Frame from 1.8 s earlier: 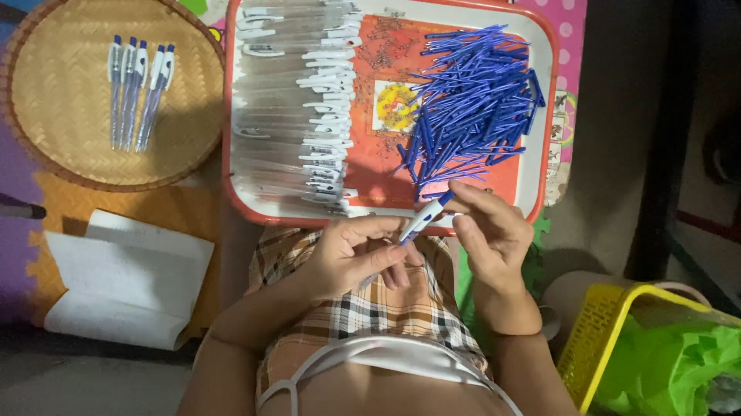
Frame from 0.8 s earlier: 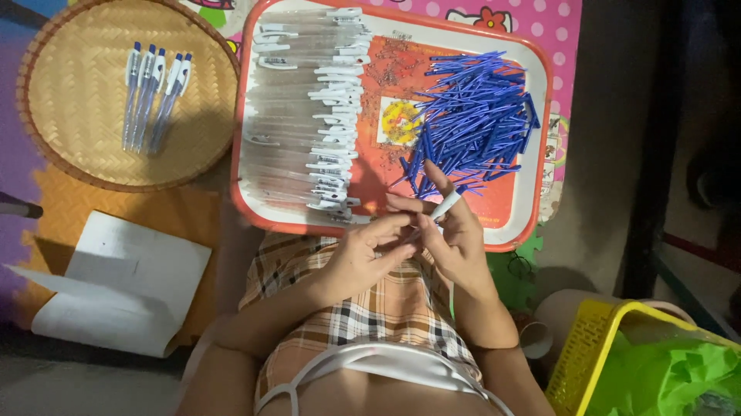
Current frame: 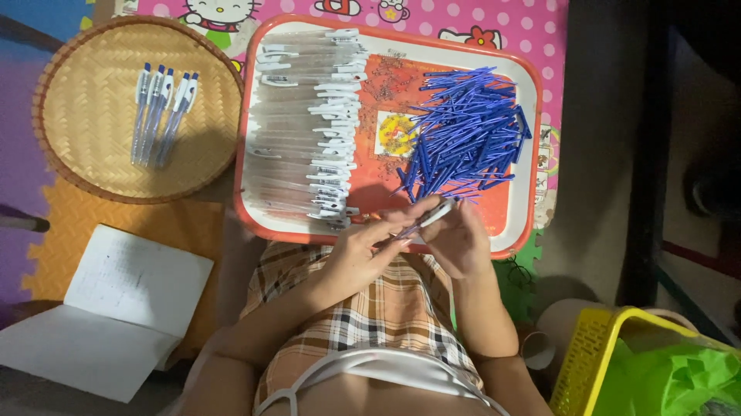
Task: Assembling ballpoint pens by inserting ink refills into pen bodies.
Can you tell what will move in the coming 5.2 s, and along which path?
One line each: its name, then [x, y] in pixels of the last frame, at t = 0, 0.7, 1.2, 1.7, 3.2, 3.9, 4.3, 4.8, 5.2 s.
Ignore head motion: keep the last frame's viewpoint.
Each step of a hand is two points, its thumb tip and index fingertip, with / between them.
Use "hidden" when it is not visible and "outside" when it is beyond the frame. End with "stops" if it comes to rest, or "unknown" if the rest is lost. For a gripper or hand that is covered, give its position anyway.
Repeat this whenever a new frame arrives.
clear pen with white clip and blue button: [413, 229] [239, 151] [129, 102] [130, 102] [142, 106] stops
left hand: [409, 237]/[413, 221] [196, 156]/[190, 128] [142, 114]/[129, 100] [141, 104]/[123, 87] [409, 174]/[418, 166] [409, 223]/[410, 217] [403, 224]/[407, 219] [399, 225]/[404, 223] [402, 231]/[407, 226]
right hand: [469, 202]/[403, 209] [487, 209]/[510, 181] [491, 208]/[504, 182] [499, 206]/[510, 181] [443, 187]/[451, 154] [413, 220]/[408, 210] [410, 233]/[416, 219] [416, 232]/[416, 216] [414, 236]/[411, 222]

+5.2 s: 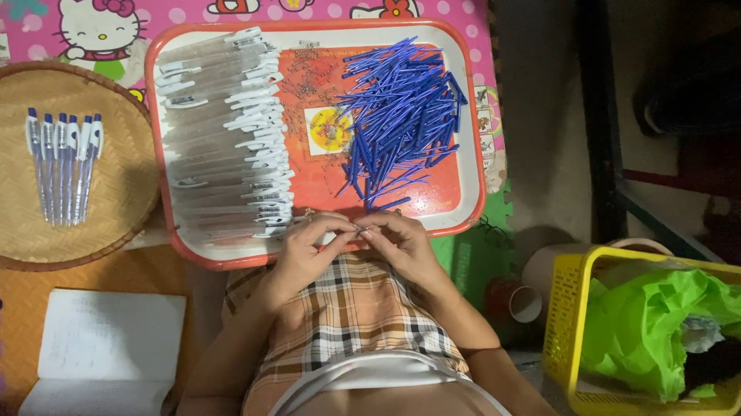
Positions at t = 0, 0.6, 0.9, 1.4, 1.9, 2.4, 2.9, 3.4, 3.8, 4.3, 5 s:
thin blue ink refill: hidden hidden hidden hidden [378, 195] [444, 219] [422, 226] [381, 233] [452, 190] [455, 190] [447, 176]
small metal spring: [359, 229] [335, 206] [348, 226] [351, 222] [360, 206] [359, 234] [361, 234] hidden hidden hidden hidden
left hand: [352, 233]/[354, 226] [325, 219]/[336, 206] [346, 229]/[349, 222] [347, 225]/[351, 219] [356, 210]/[359, 204] [351, 239]/[353, 229] [352, 239]/[354, 228] [373, 249]/[371, 224] [210, 169]/[183, 104] [216, 134]/[227, 90] [264, 161]/[292, 142]
right hand: [363, 236]/[357, 222] [349, 190]/[343, 180] [431, 117]/[425, 101] [428, 98]/[417, 99] [412, 192]/[405, 185] [477, 214]/[457, 213] [443, 222]/[429, 222] [398, 215]/[391, 218] [468, 185]/[459, 182] [468, 186]/[461, 185] [467, 175]/[452, 168]

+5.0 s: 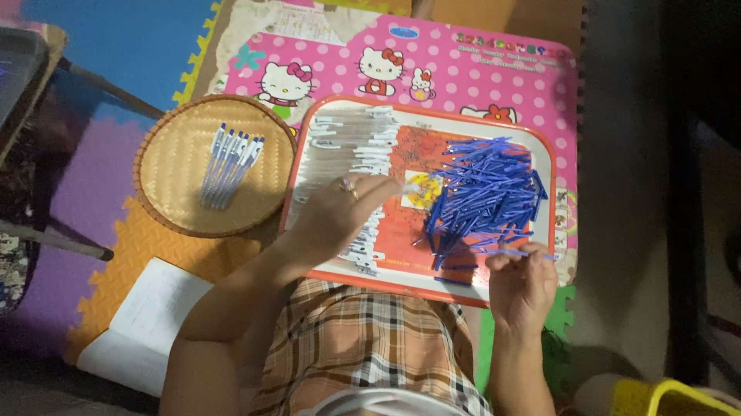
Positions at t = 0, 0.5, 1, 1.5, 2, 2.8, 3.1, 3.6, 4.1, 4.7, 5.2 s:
clear pen barrel with white clip: [380, 192] [401, 224] [413, 289] [401, 283] [389, 272] [430, 267] [428, 283] [434, 291] [446, 292] [442, 296] [453, 289]
thin blue ink refill: [518, 253] [493, 240] [463, 268] hidden hidden hidden hidden hidden hidden hidden hidden
blue pen plunger: hidden hidden hidden hidden hidden [457, 281] [501, 264] [491, 266] [489, 258] [476, 260] [475, 266]
left hand: [380, 196]/[407, 186] [402, 229]/[423, 225] [417, 293]/[436, 273] [397, 288]/[408, 268] [391, 266]/[406, 246] [435, 275]/[441, 251] [432, 291]/[443, 269] [440, 298]/[450, 276] [440, 309]/[462, 275] [438, 314]/[465, 289] [441, 311]/[455, 281]
right hand: [538, 257]/[524, 247] [515, 246]/[498, 239] [459, 270]/[450, 263] [431, 284]/[429, 248] [470, 268]/[469, 258] [459, 287]/[460, 277] [528, 263]/[520, 260] [491, 262]/[491, 260] [482, 256]/[475, 249] [482, 276]/[470, 237] [442, 300]/[464, 237]

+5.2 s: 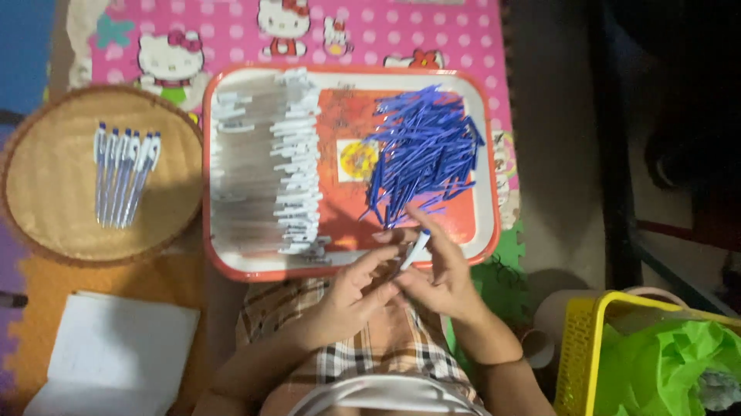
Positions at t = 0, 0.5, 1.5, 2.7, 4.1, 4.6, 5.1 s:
clear pen barrel with white clip: [406, 262] [397, 250] [405, 257] [416, 264] [439, 294] [430, 285] [400, 263]
left hand: [399, 286]/[408, 251] [390, 264]/[399, 234] [395, 268]/[406, 246] [395, 269]/[404, 243] unknown
right hand: [396, 279]/[409, 206] [384, 250]/[381, 237] [396, 259]/[395, 241] [436, 236]/[410, 270] [438, 274]/[419, 300] [439, 267]/[410, 282] [400, 275]/[396, 239]

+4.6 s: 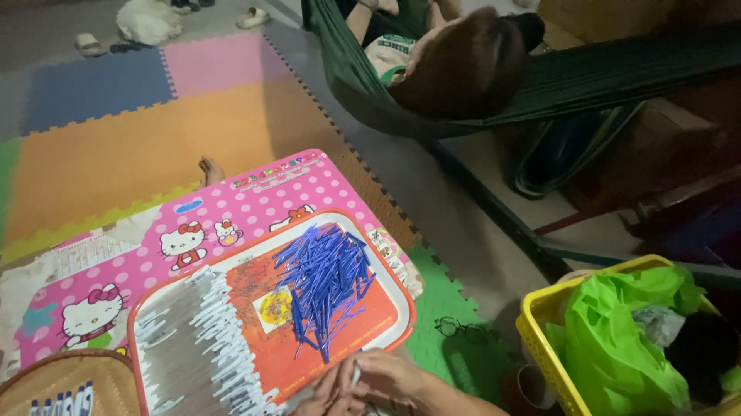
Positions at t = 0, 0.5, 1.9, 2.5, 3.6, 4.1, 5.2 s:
clear pen barrel with white clip: [352, 382] [342, 381] outside stops
thin blue ink refill: hidden hidden hidden hidden hidden [358, 307] [342, 368]
right hand: [357, 362]/[343, 391] [334, 390]/[321, 360] [370, 308]/[364, 305] [370, 305]/[361, 302] [338, 262]/[326, 259] [370, 298]/[373, 292] [361, 355]/[358, 353]

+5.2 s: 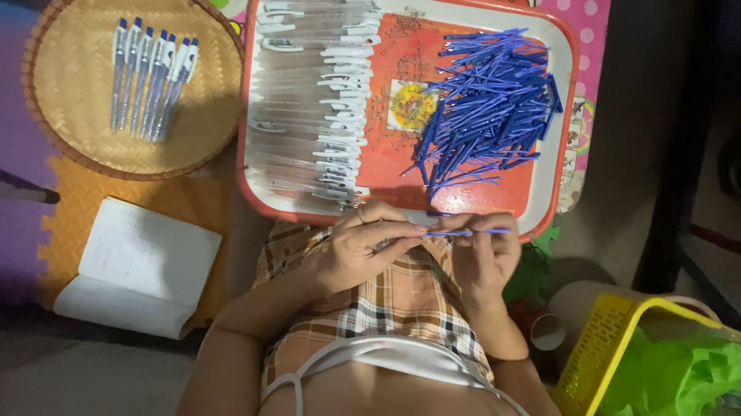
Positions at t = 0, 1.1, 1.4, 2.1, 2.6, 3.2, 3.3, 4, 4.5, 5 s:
thin blue ink refill: [465, 232] [471, 215] [488, 209] [476, 209] [476, 219] hidden hidden hidden hidden hidden
clear pen barrel with white clip: hidden [331, 168] [356, 182] [364, 189] [404, 226] [400, 223] [397, 219] [370, 185] [394, 204] [395, 207]
left hand: [419, 235]/[425, 228] [327, 172]/[314, 161] [331, 179]/[312, 161] [342, 187]/[323, 174] [390, 237]/[407, 217] [391, 232]/[395, 234] [391, 227]/[398, 229] [370, 202]/[383, 180] [390, 230]/[411, 215] [394, 235]/[411, 208]
right hand: [487, 232]/[481, 225] [495, 218]/[491, 209] [516, 213]/[514, 205] [499, 216]/[498, 206] [465, 223]/[466, 211] [442, 228]/[441, 204] [443, 224]/[439, 200] [522, 157]/[523, 142] [532, 142]/[524, 130] [457, 216]/[470, 188]

